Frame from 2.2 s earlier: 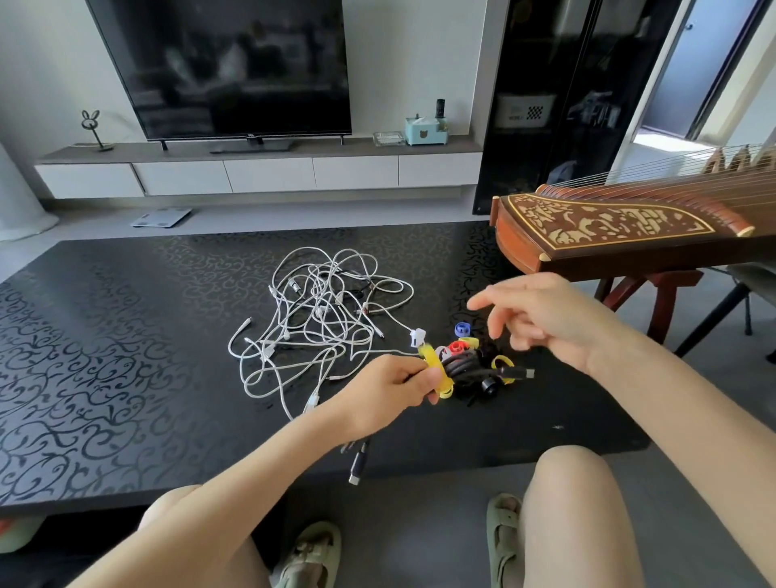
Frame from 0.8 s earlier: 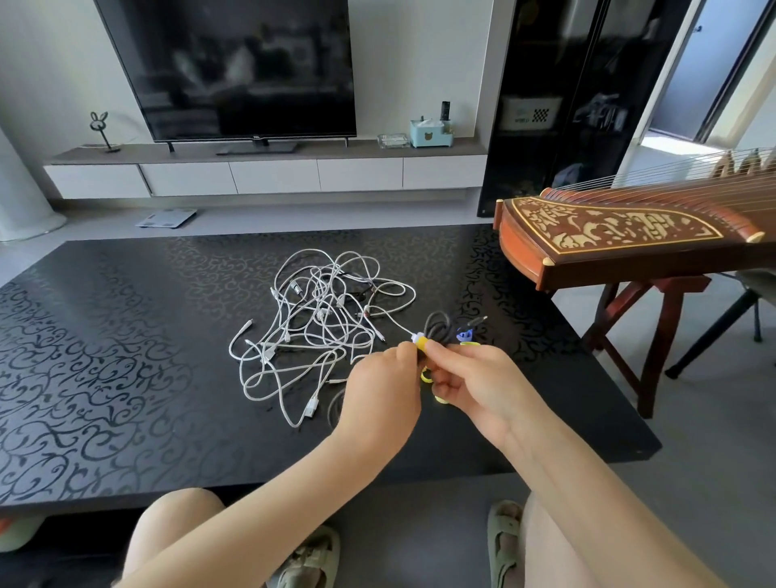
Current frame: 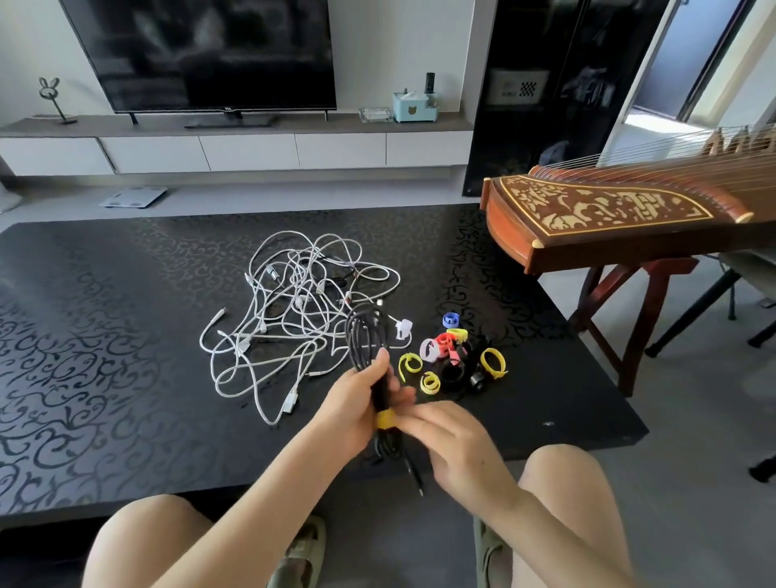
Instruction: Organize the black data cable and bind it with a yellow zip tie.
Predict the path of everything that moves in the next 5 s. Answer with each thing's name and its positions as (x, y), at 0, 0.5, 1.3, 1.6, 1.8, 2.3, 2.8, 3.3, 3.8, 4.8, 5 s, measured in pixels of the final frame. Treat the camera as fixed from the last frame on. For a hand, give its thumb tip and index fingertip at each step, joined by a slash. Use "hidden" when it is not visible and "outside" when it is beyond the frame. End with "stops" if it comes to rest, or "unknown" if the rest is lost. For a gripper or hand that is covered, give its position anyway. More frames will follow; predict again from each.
black data cable: (380, 388) (367, 361) (407, 332) (403, 335) (406, 335) (431, 312) (431, 324) (365, 342) (335, 359) (362, 339) (371, 328)
deep yellow cable tie: (386, 419) (367, 398) (402, 358) (394, 360) (395, 362) (424, 347) (402, 365) (366, 395) (319, 419) (340, 400) hidden
pale yellow cable tie: (457, 335) (457, 335) (457, 335) (457, 335) (457, 335) (462, 304) (456, 344) (417, 330) (398, 357) (368, 342) (393, 359)
left hand: (391, 349)/(394, 372) (396, 358)/(382, 356) (434, 329)/(422, 331) (424, 337)/(408, 335) (423, 342)/(409, 337) (458, 302)/(451, 314) (450, 339)/(447, 340) (407, 325)/(382, 336) (393, 363)/(362, 378) (356, 321)/(363, 344) (350, 311)/(354, 323)
right hand: (420, 419)/(397, 409) (443, 366)/(440, 361) (459, 329)/(452, 324) (466, 316)/(453, 310) (455, 321)/(453, 314) (463, 298)/(453, 291) (449, 340)/(431, 327) (431, 326)/(445, 342) (405, 353)/(405, 359) (391, 350)/(383, 368) (409, 366)/(408, 357)

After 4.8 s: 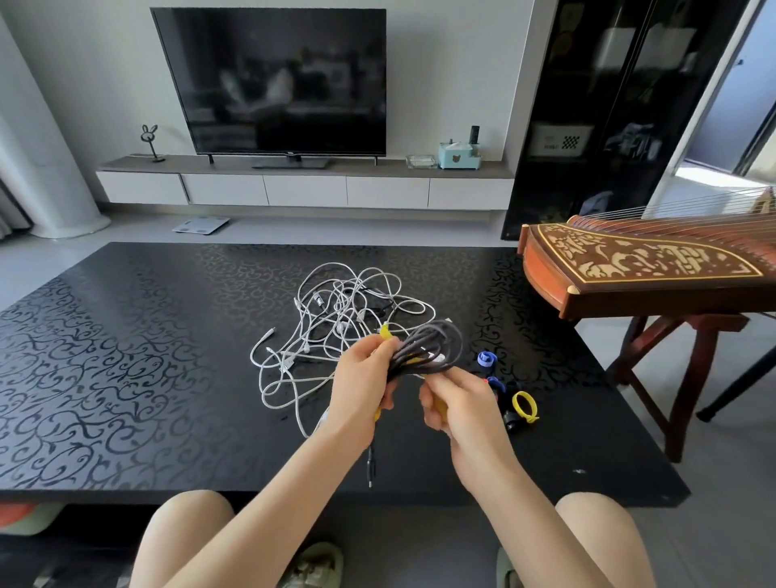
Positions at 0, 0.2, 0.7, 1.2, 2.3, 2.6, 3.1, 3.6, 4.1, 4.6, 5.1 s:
black data cable: (400, 361) (409, 353) (439, 359) (453, 342) (468, 360) (461, 366) (456, 371) (454, 369) (421, 405) (424, 447) (433, 440)
deep yellow cable tie: (377, 415) hidden hidden hidden hidden hidden hidden hidden (398, 421) (403, 473) (398, 484)
pale yellow cable tie: (406, 364) (428, 381) (469, 361) (463, 311) (492, 339) (484, 344) (475, 355) (471, 348) (464, 377) (471, 429) (455, 442)
left hand: (396, 345)/(401, 366) (391, 335)/(394, 347) (425, 338)/(432, 352) (453, 323)/(460, 336) (483, 326)/(490, 329) (477, 331)/(488, 332) (461, 338)/(480, 338) (447, 351)/(435, 380) (448, 379)/(434, 403) (447, 427)/(461, 451) (441, 444)/(431, 446)
right hand: (426, 374)/(417, 389) (441, 389)/(442, 380) (448, 377)/(460, 352) (476, 346)/(475, 351) (490, 300)/(486, 292) (483, 306)/(471, 310) (477, 324)/(469, 327) (494, 307)/(493, 319) (495, 349)/(498, 373) (469, 433)/(484, 450) (469, 449)/(463, 446)

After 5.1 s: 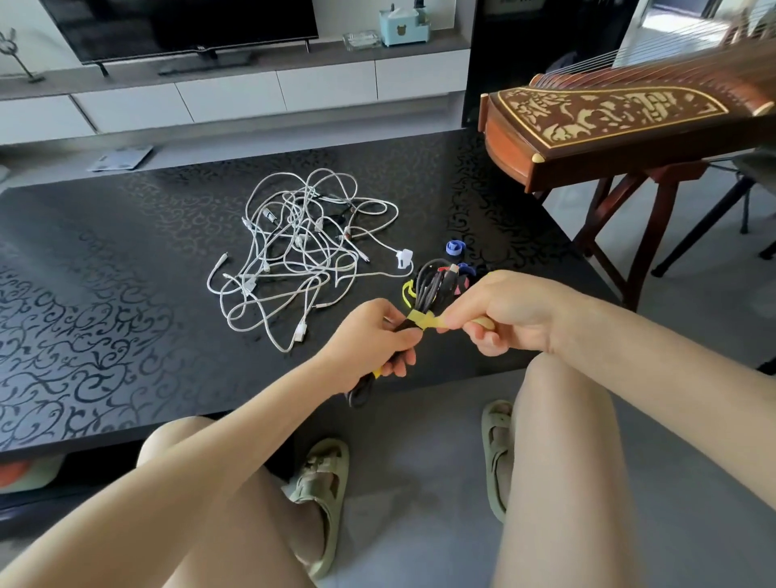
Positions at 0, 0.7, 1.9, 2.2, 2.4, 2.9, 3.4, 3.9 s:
black data cable: (406, 327) (431, 269) (439, 304) (476, 352) (409, 362) (413, 355) (443, 323) (414, 344)
deep yellow cable tie: (377, 373) hidden (403, 332) (381, 360) (369, 375) (386, 383) (377, 364) (368, 344)
pale yellow cable tie: (424, 320) (444, 292) (462, 286) (462, 338) (441, 338) (452, 343) (459, 336) (449, 345)
left hand: (415, 330)/(405, 333) (427, 292)/(423, 300) (437, 289)/(450, 324) (455, 350)/(440, 382) (436, 345)/(428, 377) (449, 331)/(445, 357) (461, 313)/(441, 344) (453, 322)/(430, 356)
right hand: (441, 327)/(436, 326) (451, 306)/(439, 306) (464, 291)/(458, 299) (450, 312)/(424, 286) (433, 303)/(402, 290) (456, 349)/(429, 341) (439, 342)/(450, 297) (436, 325)/(468, 333)

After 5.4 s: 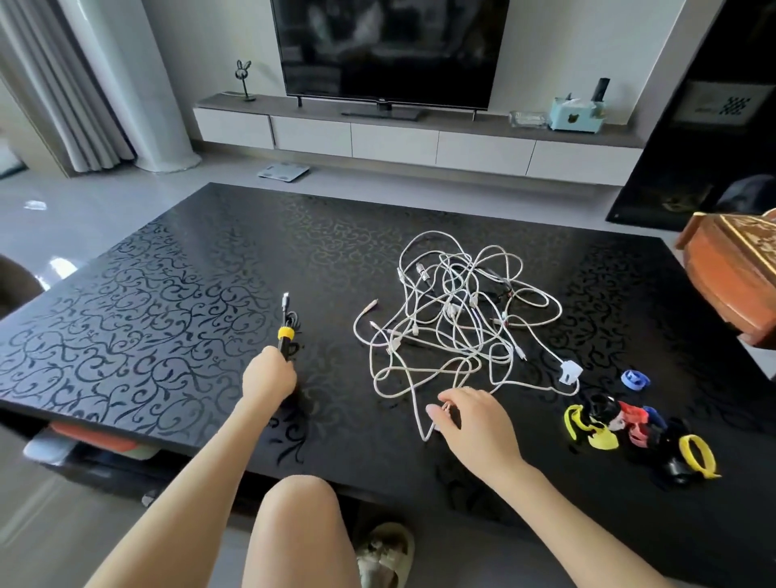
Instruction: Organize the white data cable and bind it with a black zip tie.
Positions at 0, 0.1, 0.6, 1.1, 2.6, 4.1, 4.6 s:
black data cable: (284, 352) (267, 348) (263, 365) (269, 390) stops
deep yellow cable tie: (286, 333) (267, 332) (270, 334) (269, 341) stops
long white data cable: (427, 378) (426, 382) (421, 384) (435, 239) (488, 241) (519, 436) (539, 366)
tangle of white cables: (461, 303) (461, 303) (461, 303) (474, 307) (549, 355) stops
left hand: (285, 362)/(275, 366) (267, 367)/(258, 361) (272, 342)/(244, 312) (432, 292)/(411, 275) (544, 123)/(569, 141) (480, 364)/(529, 330) (374, 334)/(380, 357)
right hand: (429, 401)/(437, 392) (411, 407)/(425, 400) (405, 406)/(424, 428) (461, 197)/(461, 232) (627, 221)/(664, 196) (502, 402)/(510, 429) (667, 405)/(637, 407)

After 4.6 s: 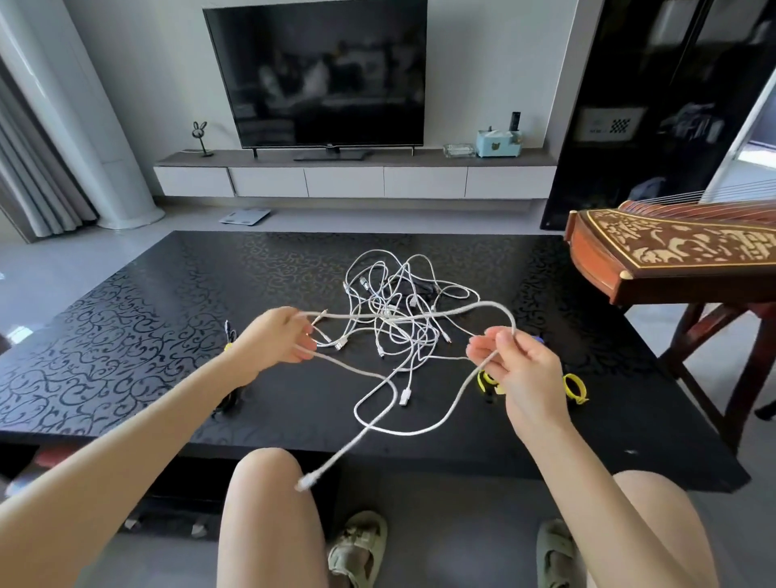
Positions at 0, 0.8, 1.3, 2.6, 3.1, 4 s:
long white data cable: (412, 318) (415, 364) (446, 339) (305, 362) (353, 329) (227, 214)
left hand: (304, 317)/(310, 334) (449, 340)/(437, 352) (430, 369)/(434, 411) (318, 245)/(326, 281) (380, 320)/(373, 346) (247, 153)/(257, 195)
right hand: (499, 332)/(481, 337) (444, 352)/(423, 345) (492, 294)/(477, 311) (402, 417)/(403, 423) (392, 296)/(387, 318) (397, 395)/(398, 422)

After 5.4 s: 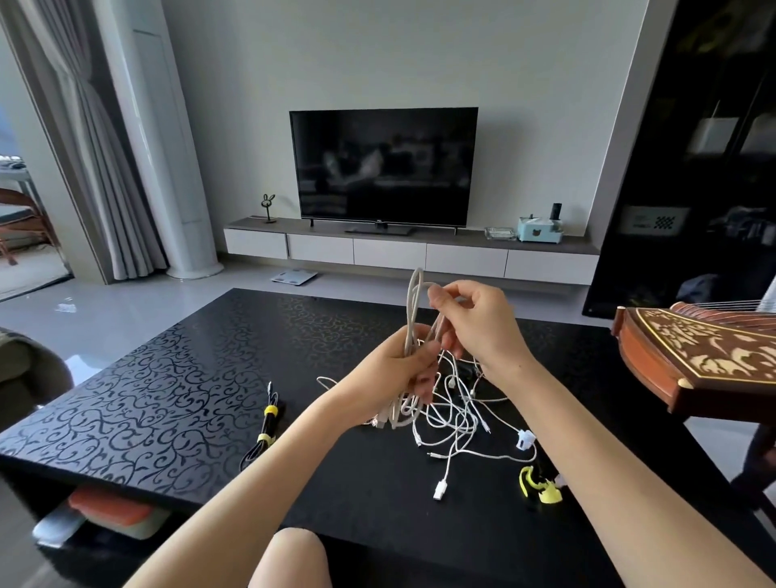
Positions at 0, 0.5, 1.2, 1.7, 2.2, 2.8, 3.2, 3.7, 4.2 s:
long white data cable: (415, 346) (348, 227) (278, 245) (305, 317) (395, 375) (400, 377) (395, 382) (351, 321) (314, 288)
left hand: (441, 340)/(440, 352) (386, 191)/(379, 212) (298, 223)/(303, 240) (331, 285)/(332, 307) (433, 396)/(425, 397) (421, 358)/(433, 379) (428, 358)/(444, 381) (351, 272)/(370, 286) (346, 276)/(321, 305)
right hand: (425, 286)/(428, 302) (387, 412)/(386, 442) (423, 66)/(407, 95) (407, 355)/(406, 384) (408, 282)/(411, 318) (414, 304)/(427, 334) (395, 300)/(409, 318) (388, 421)/(364, 467) (390, 335)/(381, 351)

